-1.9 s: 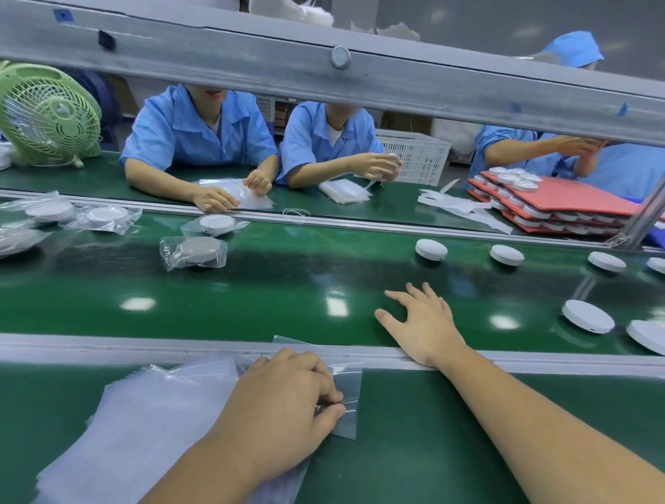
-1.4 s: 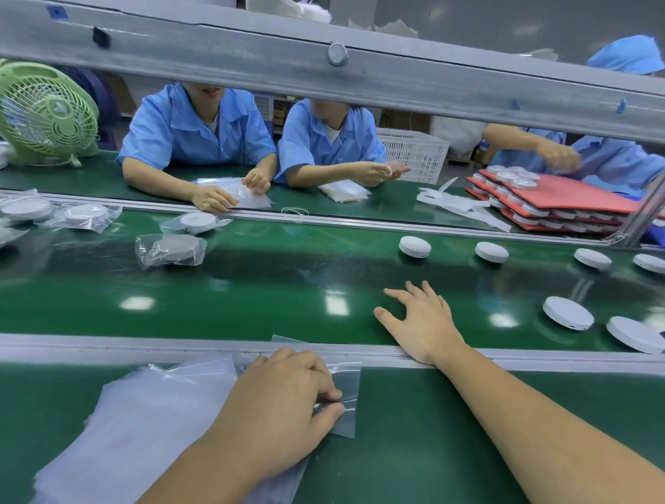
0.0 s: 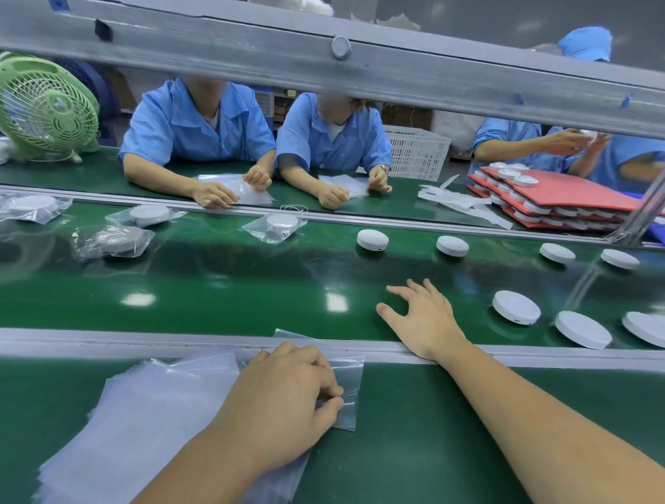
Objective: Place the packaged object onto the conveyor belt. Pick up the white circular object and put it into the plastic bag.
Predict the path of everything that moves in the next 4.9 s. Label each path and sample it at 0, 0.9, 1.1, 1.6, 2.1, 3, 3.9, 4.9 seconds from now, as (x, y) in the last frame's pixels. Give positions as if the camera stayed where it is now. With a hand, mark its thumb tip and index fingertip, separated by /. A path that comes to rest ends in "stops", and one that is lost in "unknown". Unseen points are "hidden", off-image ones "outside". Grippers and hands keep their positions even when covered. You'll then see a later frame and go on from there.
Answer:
white round disc: (516, 307) (516, 307) (469, 317) (368, 340) (329, 347) (302, 244) stops
white round disc: (583, 329) (583, 329) (583, 329) (583, 329) (583, 329) hidden (324, 323) (418, 298)
clear plastic bag: (324, 380) (325, 384) (327, 379) (319, 355) (323, 343) (297, 244) stops
clear plastic bag: hidden hidden hidden hidden hidden (309, 393) (316, 357) (327, 382)
left hand: (346, 390)/(342, 387) (349, 387)/(343, 383) (342, 377)/(334, 381) (311, 344)/(310, 353) (320, 317)/(313, 305) (326, 355)/(325, 361) (332, 325)/(317, 288) (343, 379)/(340, 382)
right hand: (380, 305)/(387, 288) (380, 306)/(387, 289) (424, 301)/(434, 282) (380, 348)/(357, 330) (325, 341)/(318, 313) (475, 322)/(474, 321) (330, 344)/(326, 291) (427, 306)/(422, 292)

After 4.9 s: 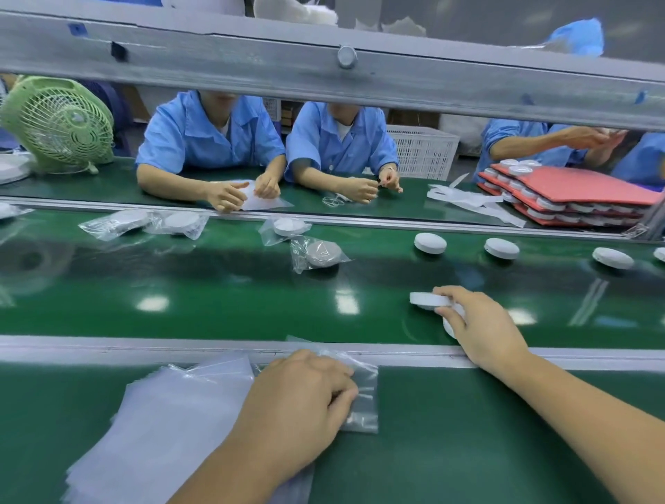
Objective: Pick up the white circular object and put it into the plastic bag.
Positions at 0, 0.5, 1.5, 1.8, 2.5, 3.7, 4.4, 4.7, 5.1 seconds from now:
white round disc: (430, 300) (345, 335) (138, 252) stops
white round disc: (455, 321) (455, 321) (407, 313) (379, 346) (406, 319) (376, 329) (398, 371) (381, 371) (357, 305)
clear plastic bag: (341, 387) (331, 343) (128, 255) stops
clear plastic bag: hidden hidden (315, 402) (307, 398) (338, 387) (330, 343) (349, 394) (378, 376) (353, 297)
left hand: (356, 383)/(354, 386) (366, 358)/(361, 319) (351, 402)/(345, 389) (332, 355)/(335, 363) (372, 411)/(367, 343) (358, 360)/(344, 300) (344, 368)/(345, 369) (397, 426)/(389, 355) (319, 358)/(298, 339)
right hand: (439, 308)/(433, 294) (370, 332)/(360, 312) (406, 318)/(392, 297) (398, 356)/(375, 339) (415, 314)/(414, 290) (390, 298)/(380, 291) (401, 380)/(393, 355) (389, 358)/(398, 336) (357, 288)/(357, 283)

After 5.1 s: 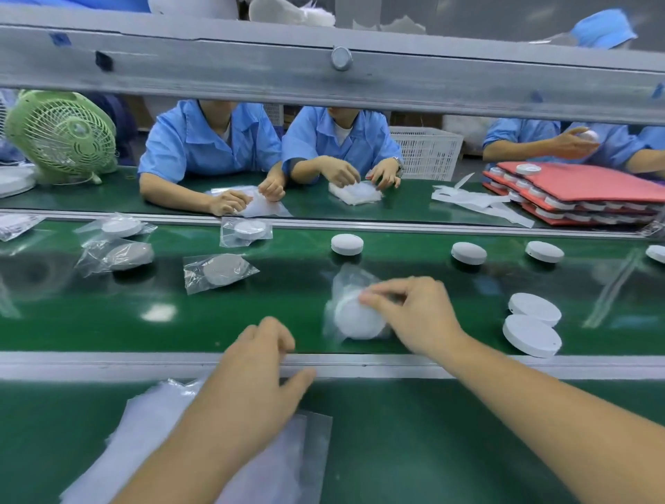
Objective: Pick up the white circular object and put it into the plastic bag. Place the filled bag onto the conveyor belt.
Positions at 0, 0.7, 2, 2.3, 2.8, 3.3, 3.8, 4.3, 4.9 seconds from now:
white round disc: (359, 315) (318, 267) stops
white round disc: (532, 336) (509, 332) (400, 273) (387, 273) stops
white round disc: (534, 309) (534, 309) hidden (419, 303) (403, 415) (376, 362) (410, 273) (400, 282) (400, 282)
white round disc: hidden outside outside outside outside outside outside outside (554, 299)
clear plastic bag: (355, 307) (316, 269) stops
clear plastic bag: (296, 447) (332, 405) (391, 271) (385, 276) stops
clear plastic bag: hidden hidden (298, 453) (295, 447) (369, 437) (374, 378) (397, 273) (394, 281) (394, 281)
clear plastic bag: hidden hidden hidden hidden hidden hidden (312, 429) (332, 425) (328, 423)
left hand: (321, 373)/(298, 353) (370, 442)/(374, 425) (303, 462)/(313, 404) (355, 432)/(364, 388) (344, 378)/(352, 379) (361, 363)/(332, 332) (343, 403)/(328, 410) (350, 396)/(343, 402) (349, 412)/(342, 414)
right hand: (360, 297)/(359, 291) (513, 338)/(518, 330) (404, 267)/(393, 264) (394, 304)/(406, 283) (401, 417)/(394, 385) (362, 349)/(359, 326) (391, 292)/(385, 289) (404, 341)/(400, 342) (523, 318)/(547, 295)

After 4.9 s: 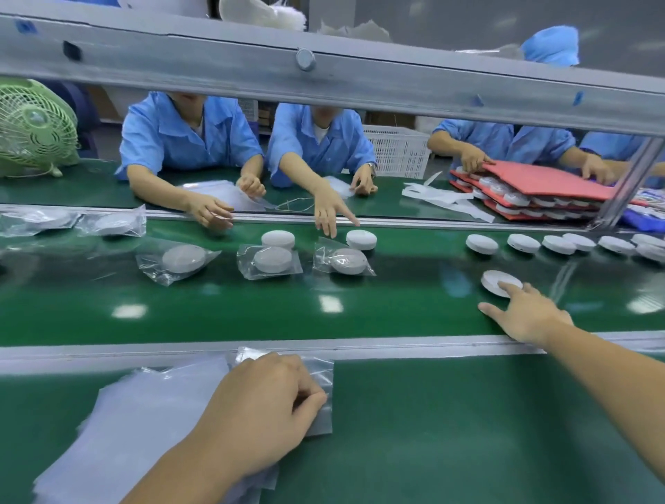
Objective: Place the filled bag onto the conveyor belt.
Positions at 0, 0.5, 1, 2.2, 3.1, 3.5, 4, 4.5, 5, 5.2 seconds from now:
white round disc: (502, 283) (482, 277) (313, 356) (246, 261) stops
clear plastic bag: (296, 390) (284, 364) (299, 372) (236, 260) stops
left hand: (319, 388)/(313, 392) (305, 354)/(309, 361) (320, 351)/(330, 343) (295, 393)/(289, 391) (325, 387)/(323, 385) (329, 387)/(326, 382) (324, 385)/(321, 381) (329, 384)/(321, 376) stops
right hand: (480, 303)/(501, 282) (507, 288)/(499, 273) (352, 343)/(337, 334) (340, 322)/(336, 318) (431, 315)/(432, 306) (424, 318)/(423, 319) (424, 317)/(423, 320) (428, 316)/(425, 323) (433, 319)/(435, 338) (435, 320)/(444, 344)

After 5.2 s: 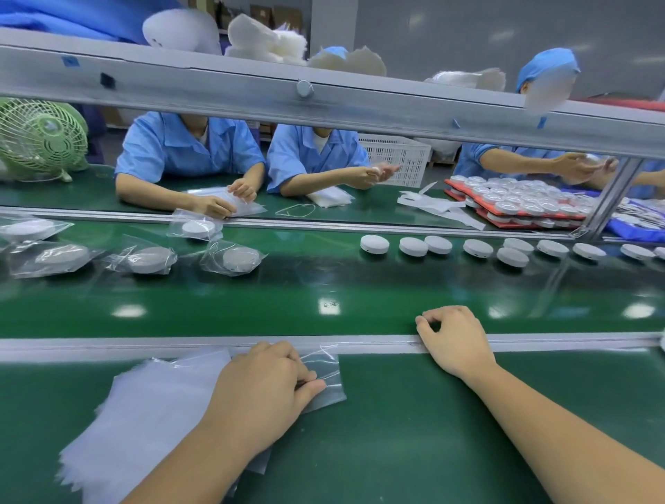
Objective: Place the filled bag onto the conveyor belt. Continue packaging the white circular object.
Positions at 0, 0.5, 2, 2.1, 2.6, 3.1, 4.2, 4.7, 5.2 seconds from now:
left hand: (325, 373)/(316, 372) (325, 377)/(315, 372) (331, 376)/(322, 362) (328, 375)/(321, 363) (330, 374)/(322, 372) (332, 367)/(306, 383) (335, 379)/(320, 364) (263, 306)/(317, 314) (251, 266)/(271, 354)
right hand: (423, 319)/(431, 342) (432, 313)/(419, 309) (428, 320)/(419, 319) (427, 320)/(418, 320) (427, 320)/(421, 322) stops

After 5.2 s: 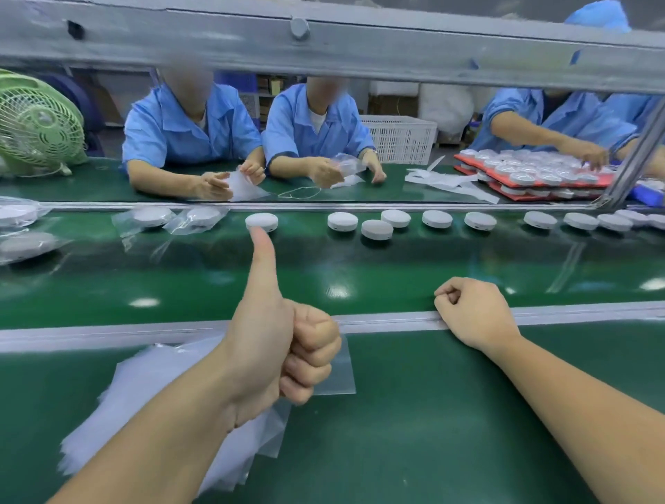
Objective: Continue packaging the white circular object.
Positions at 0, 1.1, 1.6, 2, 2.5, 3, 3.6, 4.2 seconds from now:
left hand: (248, 229)/(278, 330) (286, 318)/(320, 345) (306, 287)/(300, 238) (277, 310)/(325, 273) (287, 318)/(332, 275) (302, 311)/(325, 286) (284, 337)/(318, 327) (286, 351)/(325, 339)

